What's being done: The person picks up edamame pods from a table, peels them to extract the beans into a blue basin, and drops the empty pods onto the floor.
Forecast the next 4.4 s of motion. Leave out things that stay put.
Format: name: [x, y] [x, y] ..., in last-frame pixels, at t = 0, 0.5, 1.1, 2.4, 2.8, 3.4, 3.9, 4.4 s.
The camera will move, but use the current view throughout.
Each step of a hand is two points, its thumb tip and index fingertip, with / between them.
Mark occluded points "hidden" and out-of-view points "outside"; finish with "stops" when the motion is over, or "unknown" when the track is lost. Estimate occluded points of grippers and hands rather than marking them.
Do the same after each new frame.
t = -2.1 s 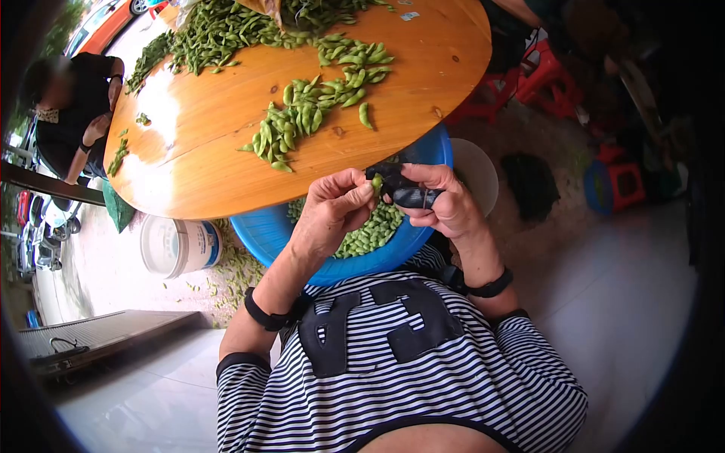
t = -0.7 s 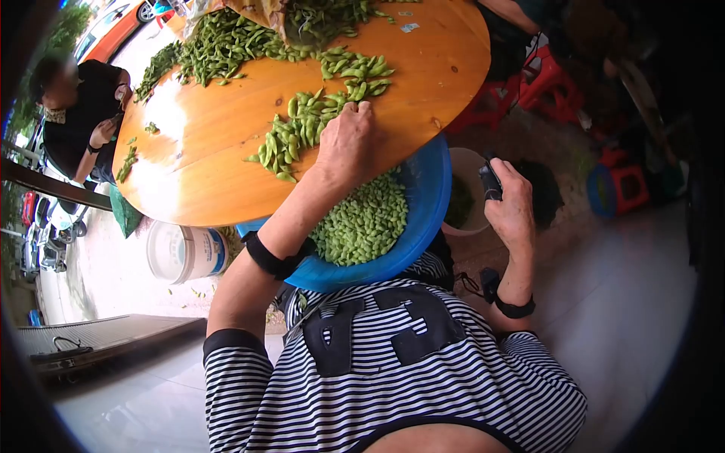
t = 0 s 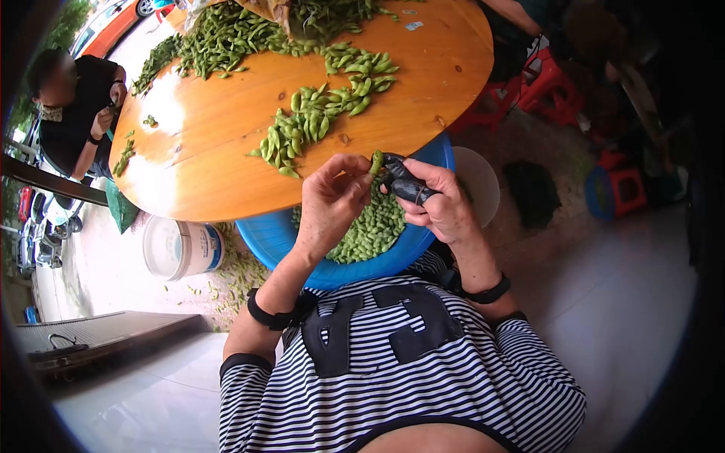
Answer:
green edamame pod: [376, 163] [381, 177] [378, 177] [371, 171] [491, 162] hidden hidden hidden
green edamame pod: [359, 108] [359, 108] [359, 108] [359, 108] [359, 108] [390, 146] [380, 167] [382, 187]
left hand: [369, 177]/[370, 174] [370, 190]/[366, 186] [382, 187]/[365, 174] [369, 182]/[384, 167] [364, 147]/[369, 140] [380, 153]/[378, 147] [375, 176]/[374, 175] [377, 195]/[373, 196]
right hand: [411, 196]/[385, 184] [424, 196]/[392, 181] [410, 207]/[389, 180] [397, 195]/[389, 173] [507, 188]/[506, 164] [424, 192]/[401, 163] [416, 205]/[387, 179] [424, 205]/[393, 187]

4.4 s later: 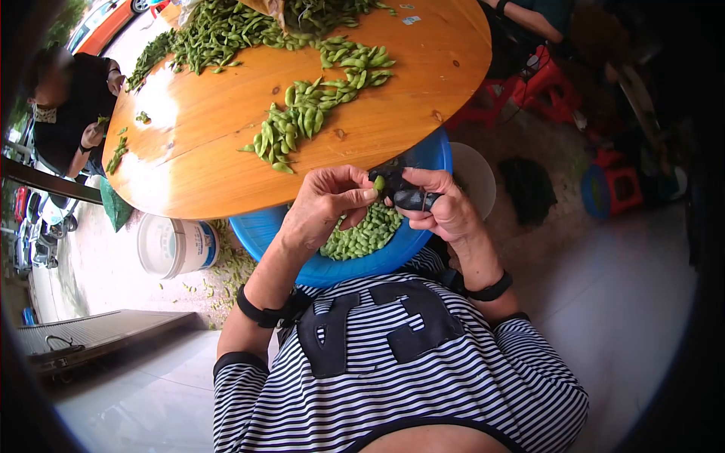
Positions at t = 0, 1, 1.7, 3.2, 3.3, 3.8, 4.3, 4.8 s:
green edamame pod: [378, 183] [350, 175] [355, 186] hidden hidden hidden hidden hidden
green edamame pod: [283, 169] [283, 169] [283, 169] hidden hidden [347, 169] [351, 181] [315, 179]
left hand: [373, 191]/[369, 192] [346, 176]/[364, 183] [340, 176]/[359, 177] [272, 171]/[280, 162] [273, 166]/[279, 158] [341, 183]/[335, 182] [343, 185]/[332, 177] [307, 190]/[305, 181]
right hand: [422, 202]/[389, 183] [388, 220]/[376, 186] [384, 228]/[371, 186] [508, 183]/[505, 162] [491, 179]/[487, 157] [384, 199]/[357, 190] [393, 203]/[363, 195] [386, 214]/[359, 179]

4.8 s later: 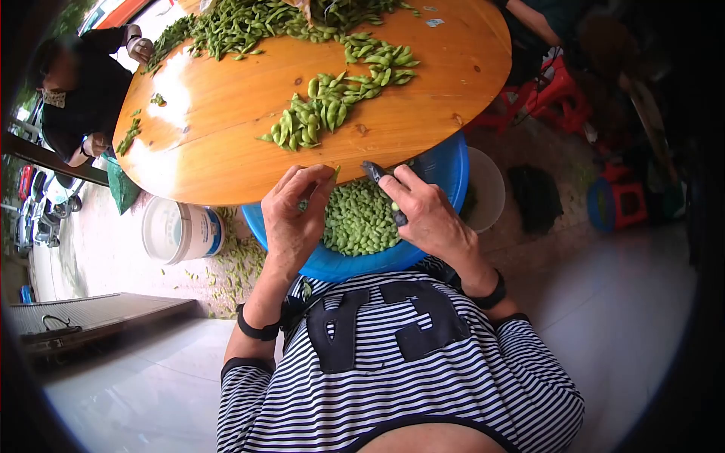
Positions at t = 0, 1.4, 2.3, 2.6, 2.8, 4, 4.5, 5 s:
green edamame pod: hidden [348, 151] [378, 149] [377, 153] [384, 160] [412, 187] stops
left hand: [328, 182]/[327, 173] [344, 162]/[341, 154] [371, 162]/[370, 156] [374, 159]/[366, 155] [376, 161]/[367, 152] [349, 178]/[344, 176] [320, 161]/[336, 154] [354, 190]/[352, 186]
right hand: [404, 212]/[380, 176] [412, 196]/[385, 177] [409, 188]/[389, 163] [408, 183]/[387, 161] [424, 181]/[397, 173] [442, 202]/[428, 183] stops

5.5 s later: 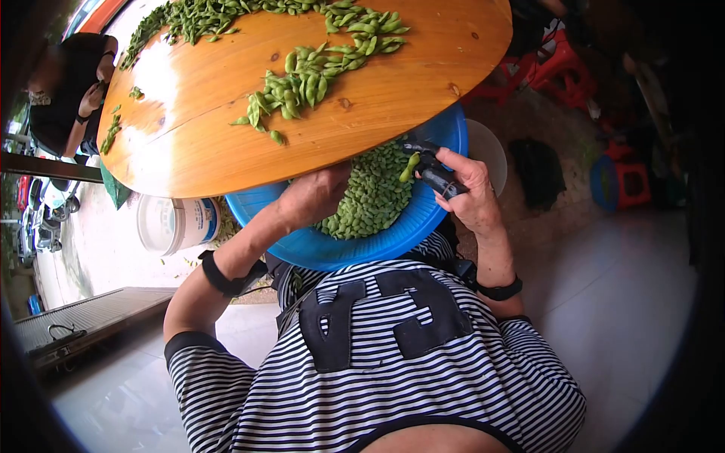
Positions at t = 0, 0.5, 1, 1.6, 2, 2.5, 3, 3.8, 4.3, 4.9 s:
green edamame pod: [410, 168] [410, 168] [411, 167] [409, 168] [411, 166] [412, 166] [409, 166] [365, 138] [374, 143] [376, 151]
left hand: [339, 185]/[338, 186] [335, 197]/[340, 194] [335, 192]/[337, 192] [296, 213]/[287, 215] [184, 210]/[190, 225] [207, 219]/[206, 222] [202, 226]/[191, 199] [360, 156]/[364, 165] [368, 156]/[363, 158] [367, 158]/[369, 171]
right hand: [437, 182]/[421, 164] [439, 183]/[422, 164] [439, 185]/[422, 165] [439, 187]/[419, 162] [444, 185]/[422, 163] [446, 185]/[423, 161] [441, 179]/[419, 165] [414, 178]/[390, 159] [412, 189]/[380, 172] [410, 189]/[377, 163]

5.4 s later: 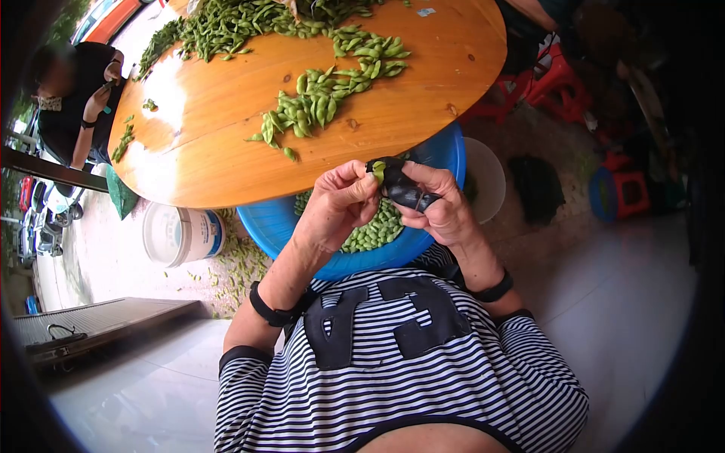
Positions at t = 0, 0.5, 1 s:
green edamame pod: [378, 171] [368, 176] [429, 153]
left hand: [372, 176]/[368, 182] [368, 186]/[371, 169] [363, 199]/[376, 185]
right hand: [413, 210]/[388, 181] [403, 198]/[393, 179] [448, 175]/[448, 164]

